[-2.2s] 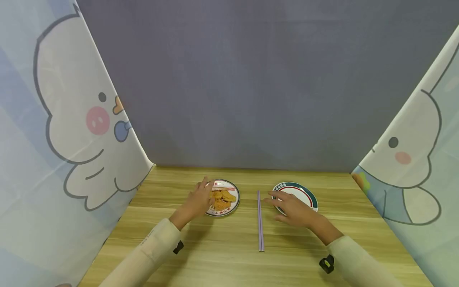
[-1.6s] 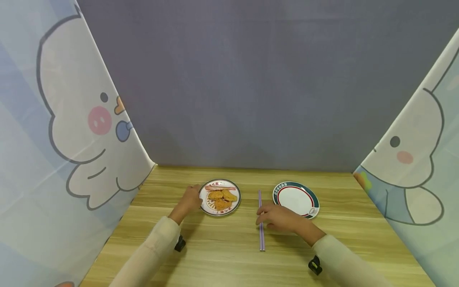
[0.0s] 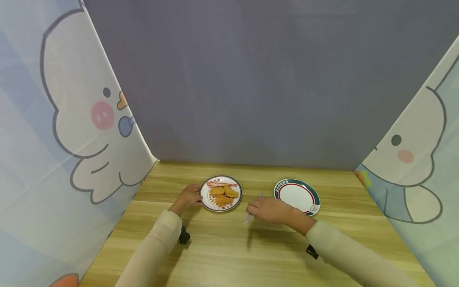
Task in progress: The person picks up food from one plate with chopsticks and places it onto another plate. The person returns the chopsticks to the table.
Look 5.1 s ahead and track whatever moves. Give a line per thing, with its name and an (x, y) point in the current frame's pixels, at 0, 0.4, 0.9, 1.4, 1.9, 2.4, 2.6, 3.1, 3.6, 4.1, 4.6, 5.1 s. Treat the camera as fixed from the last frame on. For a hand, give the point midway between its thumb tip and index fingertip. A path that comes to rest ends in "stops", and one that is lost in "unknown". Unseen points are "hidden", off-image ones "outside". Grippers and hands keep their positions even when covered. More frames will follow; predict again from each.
pair of purple chopsticks: (253, 210) (261, 194) (261, 194) (261, 194) (261, 192) (258, 178) (256, 175) (247, 176) (242, 179) (242, 179) (245, 178) (251, 175)
right hand: (251, 216) (261, 195) (260, 193) (260, 196) (258, 195) (253, 176) (253, 172) (245, 172) (242, 176) (243, 176) (246, 174) (251, 171)

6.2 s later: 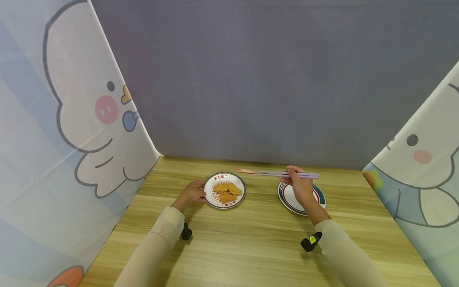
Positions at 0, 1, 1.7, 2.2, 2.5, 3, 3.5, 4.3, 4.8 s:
pair of purple chopsticks: (284, 175) (322, 182) (339, 194) (343, 199) (343, 200) (345, 197) (338, 190) (312, 185) (287, 184)
long red-and-white crab leg: (252, 171) (286, 174) (301, 182) (305, 187) (305, 188) (306, 193) stops
right hand: (289, 170) (330, 179) (350, 190) (354, 196) (353, 196) (355, 193) (346, 186) (314, 180) (291, 179)

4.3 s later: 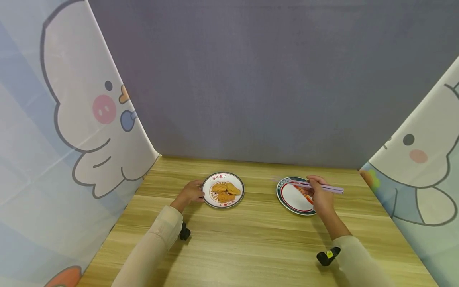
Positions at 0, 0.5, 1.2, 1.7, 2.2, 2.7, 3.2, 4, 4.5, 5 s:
pair of purple chopsticks: (310, 185) (286, 183) (261, 184) (248, 184) (245, 184) (246, 183) (246, 182) (246, 183) (246, 182) (250, 180)
right hand: (312, 180) (289, 178) (262, 179) (248, 180) (245, 179) (245, 178) (245, 177) (245, 178) (245, 177) (249, 175)

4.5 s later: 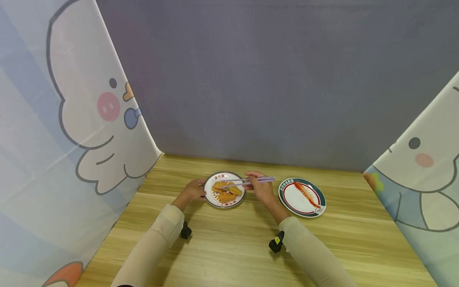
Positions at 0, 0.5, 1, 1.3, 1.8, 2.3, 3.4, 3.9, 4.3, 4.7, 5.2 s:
pair of purple chopsticks: (248, 183) (252, 180) (260, 181) (266, 181) (277, 181) (288, 183) (317, 189) (324, 193) stops
small golden chicken nugget: (222, 185) (223, 183) (229, 181) (234, 181) (243, 178) (253, 179) (279, 181) (287, 184) (289, 185) (288, 186) (291, 189)
right hand: (247, 177) (251, 175) (260, 176) (266, 176) (280, 177) (293, 179) (322, 184) (330, 188) stops

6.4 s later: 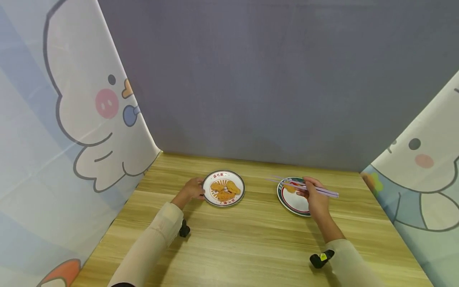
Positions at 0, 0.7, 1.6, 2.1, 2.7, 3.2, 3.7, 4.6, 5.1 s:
pair of purple chopsticks: (306, 187) (280, 184) (262, 191) (257, 192) (257, 192) (259, 191) (262, 190) (273, 188) (281, 188)
golden fried chicken drumstick: (225, 196) (225, 196) (225, 196) (225, 196) (224, 196) (225, 193) (225, 190) (235, 187) (242, 184)
right hand: (308, 181) (285, 179) (261, 187) (257, 188) (257, 188) (260, 188) (262, 186) (276, 183) (285, 184)

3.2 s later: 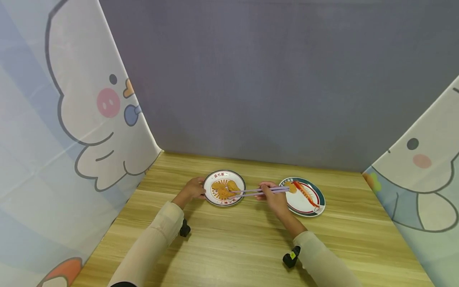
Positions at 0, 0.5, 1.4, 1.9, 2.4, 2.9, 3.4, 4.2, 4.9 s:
pair of purple chopsticks: (260, 191) (263, 190) (273, 188) (282, 188) (291, 189) (302, 190) (312, 193) (334, 202) (341, 206)
golden fried chicken drumstick: (225, 193) (226, 190) (235, 187) (243, 184) (251, 185) (260, 184) (269, 183) (289, 187) (291, 199)
right hand: (260, 188) (263, 186) (276, 184) (286, 184) (296, 185) (306, 186) (317, 189) (340, 198) (349, 202)

